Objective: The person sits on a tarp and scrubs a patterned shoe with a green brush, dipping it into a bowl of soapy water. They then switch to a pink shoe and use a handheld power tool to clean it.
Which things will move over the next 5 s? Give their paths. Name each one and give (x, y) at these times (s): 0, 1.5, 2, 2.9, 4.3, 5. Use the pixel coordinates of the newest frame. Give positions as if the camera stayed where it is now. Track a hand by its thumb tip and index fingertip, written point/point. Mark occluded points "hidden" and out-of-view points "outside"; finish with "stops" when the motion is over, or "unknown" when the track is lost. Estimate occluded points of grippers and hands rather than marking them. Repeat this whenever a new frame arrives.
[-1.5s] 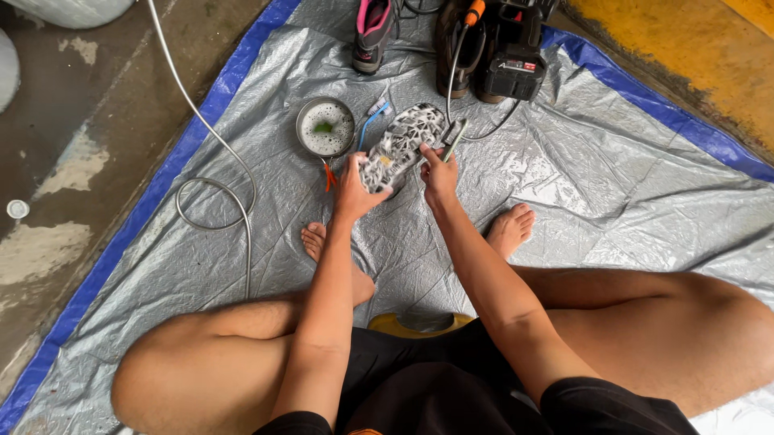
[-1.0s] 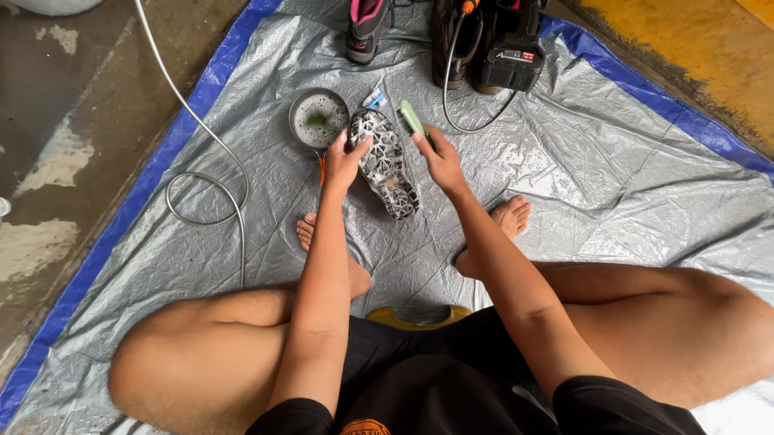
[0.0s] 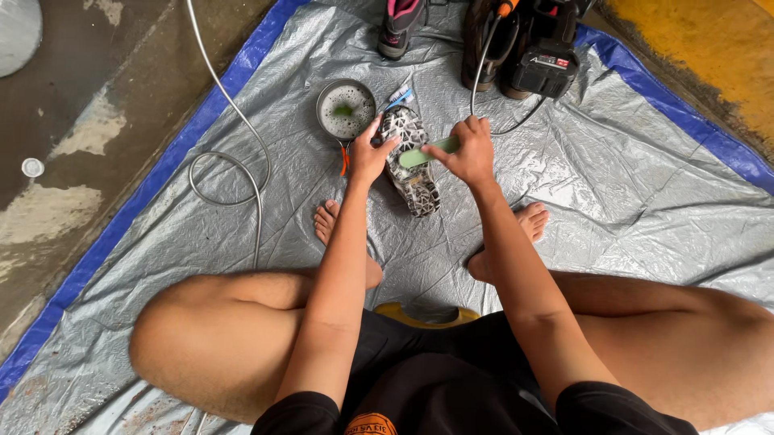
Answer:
green scrub brush: (426, 153) (418, 179) (421, 168) (413, 164) (413, 147) (423, 125)
left hand: (400, 137)/(380, 114) (404, 137)/(389, 112) (404, 138)/(389, 112) (404, 138)/(393, 112) (410, 160)/(397, 111) (406, 162)/(394, 119)
right hand: (426, 152)/(453, 142) (414, 182)/(436, 165) (419, 168)/(444, 160) (407, 164)/(434, 151) (412, 149)/(437, 145) (421, 126)/(446, 130)

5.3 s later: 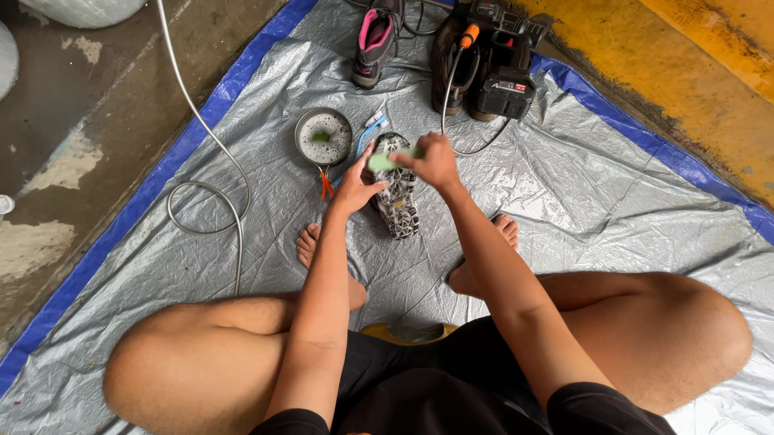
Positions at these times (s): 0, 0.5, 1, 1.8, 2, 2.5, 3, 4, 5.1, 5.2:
green scrub brush: (392, 160) (397, 155) (410, 152) (411, 163) (404, 162) (403, 173) (415, 178) (409, 191) (414, 179) (407, 187)
right hand: (391, 159)/(414, 159) (394, 158)/(419, 155) (407, 155)/(430, 155) (407, 167)/(428, 167) (402, 165)/(424, 163) (403, 174)/(427, 166) (412, 179)/(434, 176) (407, 192)/(432, 187) (413, 179)/(438, 174) (406, 186)/(428, 180)

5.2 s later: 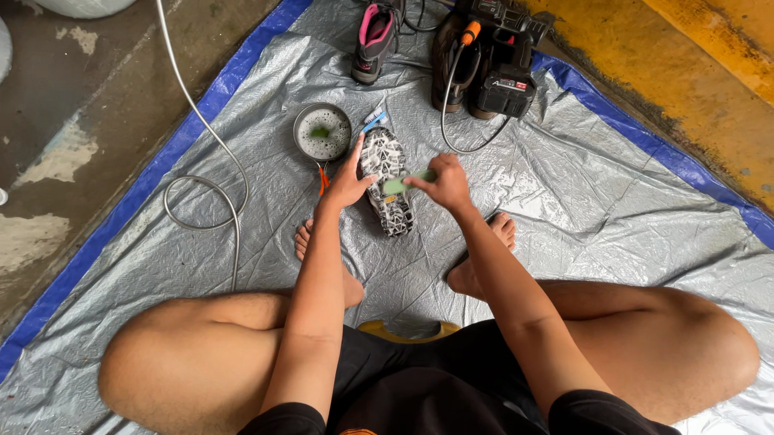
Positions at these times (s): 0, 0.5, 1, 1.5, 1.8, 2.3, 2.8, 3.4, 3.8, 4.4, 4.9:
green scrub brush: (406, 182) (406, 162) (400, 170) (402, 144) (403, 145) (396, 160) (404, 144) (406, 169) (409, 169) (412, 164) (402, 185)
right hand: (405, 182)/(428, 176) (405, 165)/(431, 164) (399, 171)/(421, 164) (401, 143)/(428, 142) (400, 142)/(428, 141) (396, 161)/(421, 153) (404, 145)/(432, 144) (408, 169)/(430, 163) (409, 168)/(427, 162) (410, 164)/(434, 169) (400, 187)/(423, 180)

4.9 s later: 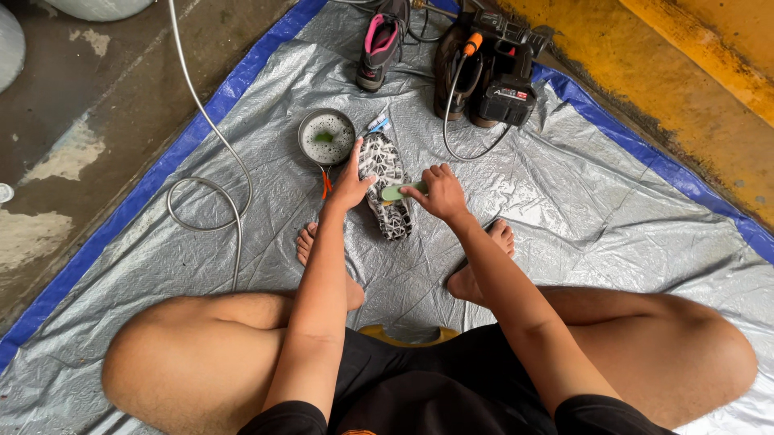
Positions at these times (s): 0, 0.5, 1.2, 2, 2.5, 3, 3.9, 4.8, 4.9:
shoe with soapy patterned sole: (385, 186) (386, 186) (385, 186) (394, 172) (397, 174) stops
green scrub brush: (404, 191) (401, 178) (407, 171) (428, 158) (415, 147) (416, 131) (401, 141) (401, 146) (410, 132)
left hand: (375, 177)/(361, 136) (374, 178)/(362, 138) (374, 173)/(364, 136) (389, 161)/(385, 127) (395, 163)/(395, 125) (397, 164)/(394, 130) (404, 168)/(398, 135) (403, 167)/(395, 129) (401, 164)/(392, 128)
right hand: (401, 192)/(424, 187) (401, 179)/(425, 175) (408, 173)/(429, 172) (430, 153)/(436, 172) (408, 148)/(436, 148) (409, 132)/(445, 129) (396, 140)/(428, 129) (394, 143)/(426, 136) (406, 127)/(435, 124)

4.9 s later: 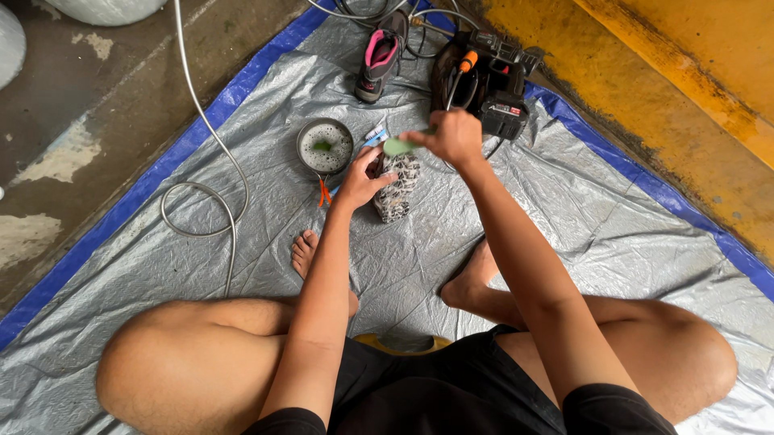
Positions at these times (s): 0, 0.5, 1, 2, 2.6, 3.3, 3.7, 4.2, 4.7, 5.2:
shoe with soapy patterned sole: (395, 185) (394, 185) (395, 184) (392, 183) (393, 184) (399, 170) (397, 171) (393, 176) (385, 181) (391, 165)
green scrub brush: (406, 144) (397, 158) (410, 142) (415, 144) (417, 155) (399, 170) (398, 174) (404, 180) (408, 177) (401, 180)
left hand: (397, 175)/(389, 139) (396, 176)/(392, 137) (393, 175)/(386, 139) (389, 174)/(386, 136) (389, 176)/(388, 139) (393, 151)/(392, 141) (388, 151)/(386, 141) (385, 155)/(393, 137) (394, 184)/(388, 140) (386, 177)/(387, 141)
right hand: (403, 138)/(430, 136) (392, 152)/(418, 150) (407, 136)/(433, 140) (412, 141)/(440, 142) (417, 153)/(442, 158) (401, 182)/(385, 202) (398, 184)/(388, 207) (405, 192)/(395, 200) (404, 197)/(408, 179) (399, 204)/(399, 185)

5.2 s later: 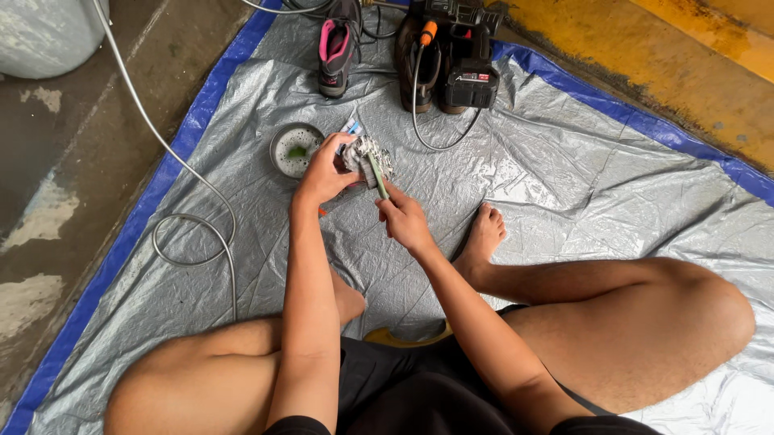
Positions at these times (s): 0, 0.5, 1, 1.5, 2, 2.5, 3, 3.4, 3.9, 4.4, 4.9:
shoe with soapy patterned sole: (365, 162) (360, 163) (357, 168) (355, 173) (356, 169) (355, 168) (354, 168) (357, 167) (355, 168) (353, 165) (350, 173)
green scrub brush: (377, 176) (369, 157) (363, 152) (352, 145) (352, 153) (372, 162) (352, 150) (367, 166) (355, 165) (388, 180) (373, 138)
left hand: (363, 175)/(356, 139) (363, 180)/(354, 142) (354, 188)/(351, 148) (345, 196)/(339, 156) (346, 189)/(336, 152) (349, 187)/(339, 149) (347, 188)/(338, 151) (349, 186)/(337, 149) (347, 188)/(337, 152) (343, 182)/(332, 143) (346, 181)/(341, 150)
right hand: (379, 201)/(377, 181) (363, 178)/(369, 155) (365, 166)/(365, 151) (357, 161)/(354, 154) (356, 166)/(354, 152) (385, 176)/(376, 165) (355, 168)/(354, 151) (382, 182)/(375, 170) (360, 188)/(359, 166) (401, 194)/(394, 183) (345, 160)/(362, 154)

